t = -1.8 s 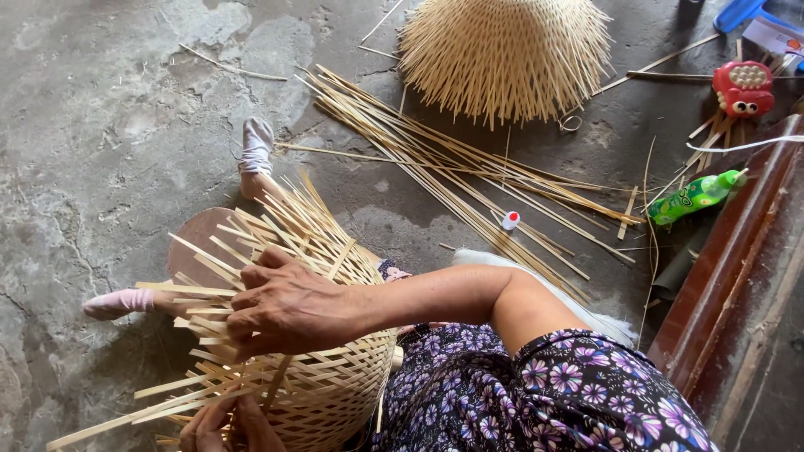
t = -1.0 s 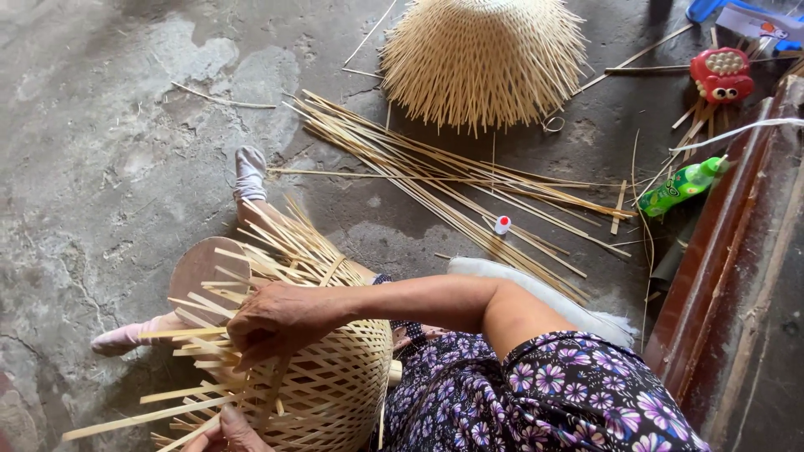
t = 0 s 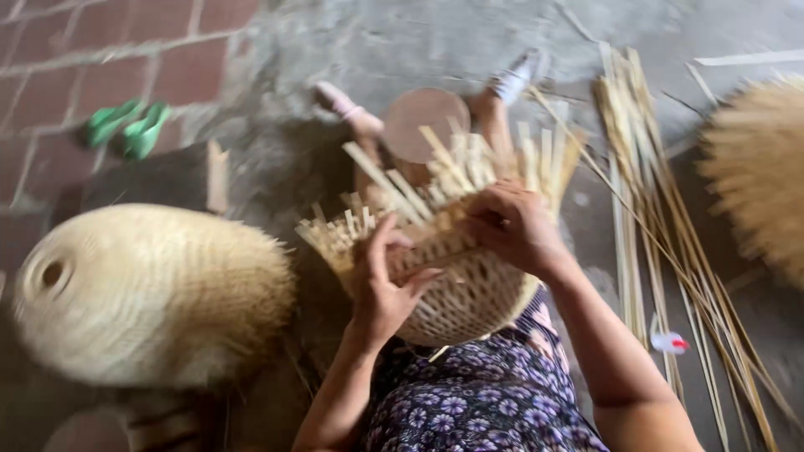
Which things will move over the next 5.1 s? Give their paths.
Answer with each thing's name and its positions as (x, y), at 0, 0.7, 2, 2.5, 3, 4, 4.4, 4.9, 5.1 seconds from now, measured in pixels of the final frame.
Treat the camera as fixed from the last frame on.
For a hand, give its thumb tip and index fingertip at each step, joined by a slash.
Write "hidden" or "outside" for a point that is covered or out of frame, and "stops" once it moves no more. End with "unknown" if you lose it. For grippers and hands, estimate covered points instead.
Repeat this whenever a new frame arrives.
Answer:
left hand: (445, 271)/(391, 215) (438, 259)/(400, 214) (379, 258)/(352, 241) stops
right hand: (466, 221)/(476, 216) (469, 230)/(481, 224) (437, 239)/(445, 230) (435, 241)/(444, 230) (435, 241)/(443, 233) (435, 240)/(443, 233) (418, 245)/(437, 233) (433, 235)/(442, 230) (432, 242)/(444, 234)

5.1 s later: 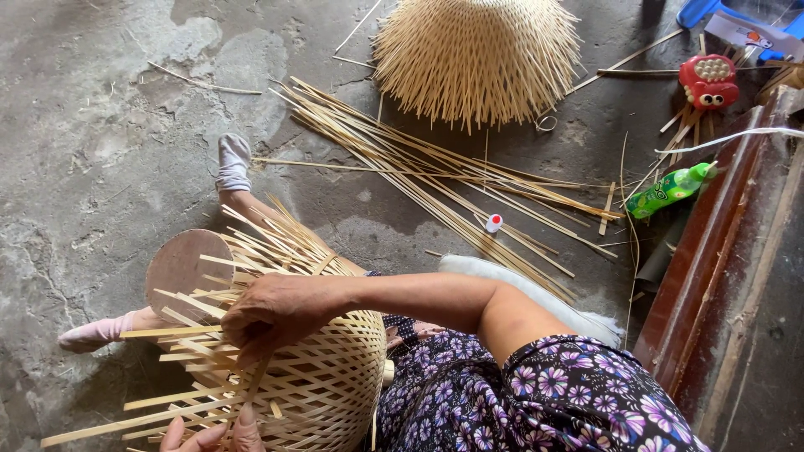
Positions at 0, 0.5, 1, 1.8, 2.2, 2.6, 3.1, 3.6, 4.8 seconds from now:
unfinished woven bamboo basket: (291, 349) (288, 350) (290, 343) (291, 345) (292, 345) (297, 345) (286, 352) (263, 372) (256, 388)
right hand: (247, 369)/(258, 346) (245, 366)/(257, 344) (246, 362)/(246, 347) (246, 361)/(258, 343) (248, 364)/(253, 345) (253, 359)/(258, 340) (245, 349)/(240, 342) (276, 318)/(292, 303) (269, 332)/(290, 312)

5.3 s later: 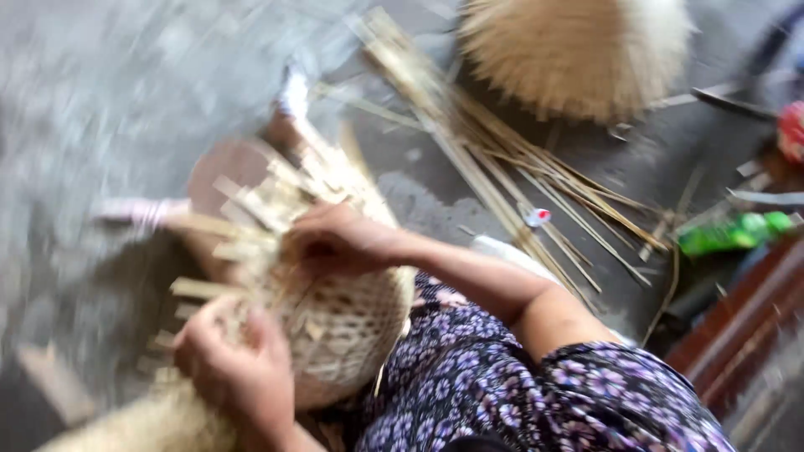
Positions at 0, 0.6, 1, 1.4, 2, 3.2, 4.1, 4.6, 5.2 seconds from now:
left hand: (255, 305)/(230, 305) (235, 328)/(206, 329) (246, 328)/(227, 327) (252, 313)/(217, 316) (251, 318)/(213, 321) (248, 319)/(212, 319) (249, 318)/(213, 321) (247, 316)/(205, 317) (248, 316)/(212, 312)
right hand: (306, 263)/(296, 255) (288, 298)/(295, 285) (287, 302)/(293, 288) (287, 299)/(290, 288) (283, 306)/(294, 292) (283, 307)/(291, 291) (283, 304)/(289, 292) (282, 301)/(289, 288) (283, 308)/(286, 293)

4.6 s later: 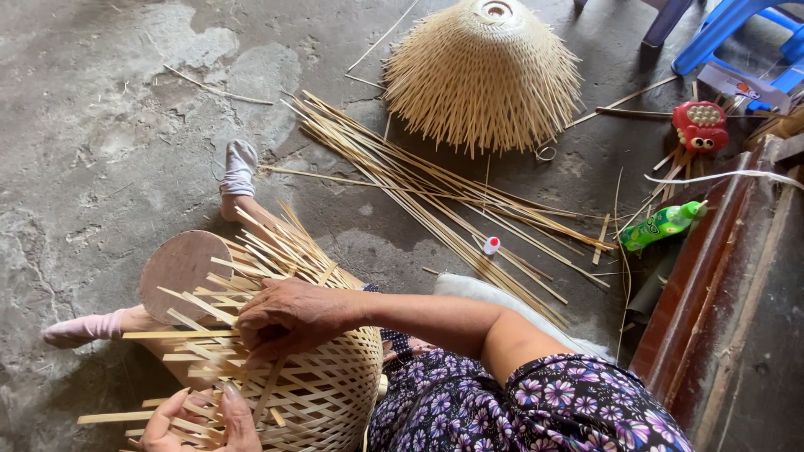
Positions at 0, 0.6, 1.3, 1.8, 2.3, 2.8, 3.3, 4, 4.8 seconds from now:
left hand: (227, 386)/(183, 394) (229, 385)/(191, 387) (229, 382)/(186, 388) (216, 394)/(175, 403) (211, 403)/(170, 411) (214, 406)/(174, 413) (218, 408)/(178, 415) (228, 406)/(190, 413) (233, 377)/(197, 388)
right hand: (256, 364)/(263, 350) (257, 371)/(260, 355) (256, 363)/(266, 350) (261, 365)/(269, 352) (258, 367)/(267, 352) (261, 359)/(263, 344) (259, 365)/(256, 345) (254, 363)/(243, 345) (247, 351)/(238, 339)

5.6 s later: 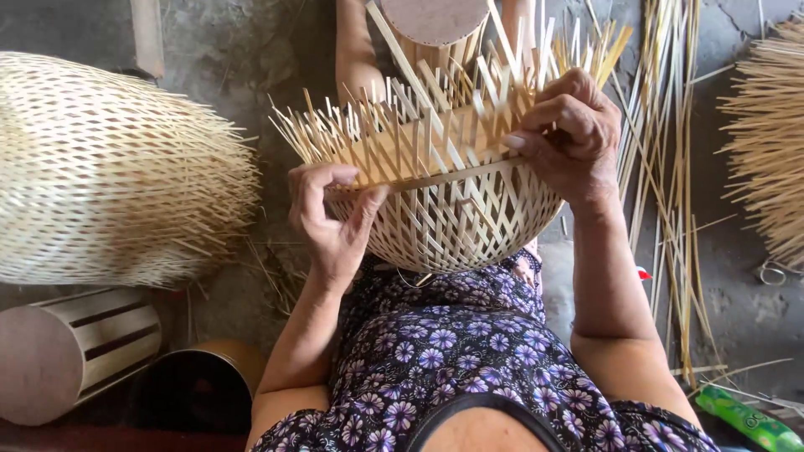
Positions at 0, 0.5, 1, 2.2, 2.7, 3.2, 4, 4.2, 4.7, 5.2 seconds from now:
unfinished woven bamboo basket: (442, 169) (435, 165) (460, 159) (460, 186) (470, 180) (469, 190) (445, 175) (443, 180) (439, 171) (436, 175)
left hand: (381, 184)/(353, 177) (459, 187)/(438, 164) (450, 181)/(447, 156) (408, 183)/(398, 172) (426, 186)/(414, 173) (435, 182)/(417, 165) (382, 175)/(361, 159) (401, 180)/(386, 167) (420, 185)/(402, 172) (429, 187)/(412, 176)
right hand: (499, 132)/(530, 131) (491, 148)/(518, 134) (507, 141)/(511, 120) (468, 161)/(479, 147) (478, 160)/(486, 145) (487, 161)/(496, 143) (455, 161)/(465, 135) (461, 157)/(467, 133) (556, 144)/(566, 96) (564, 152)/(575, 59)

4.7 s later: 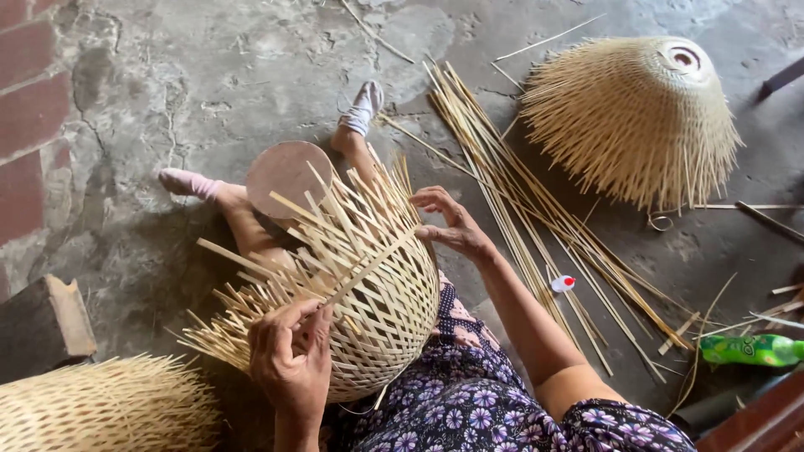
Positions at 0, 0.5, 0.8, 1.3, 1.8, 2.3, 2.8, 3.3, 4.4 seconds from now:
unfinished woven bamboo basket: (345, 295) (345, 299) (347, 308) (349, 306) (345, 312) (344, 318) (352, 300) (346, 296) (344, 301)
left hand: (331, 313)/(311, 310) (335, 311)/(317, 310) (337, 317)/(318, 315) (344, 314)/(329, 317) (192, 376)/(187, 359) (272, 364)/(276, 358) (271, 349)/(266, 347) (326, 331)/(287, 321) (332, 330)/(312, 317)
right hand: (420, 235)/(412, 203) (426, 238)/(407, 180) (422, 242)/(406, 178) (429, 226)/(412, 184) (416, 225)/(407, 191) (422, 246)/(415, 206) (415, 241)/(413, 210) (421, 232)/(419, 195) (420, 241)/(416, 195)

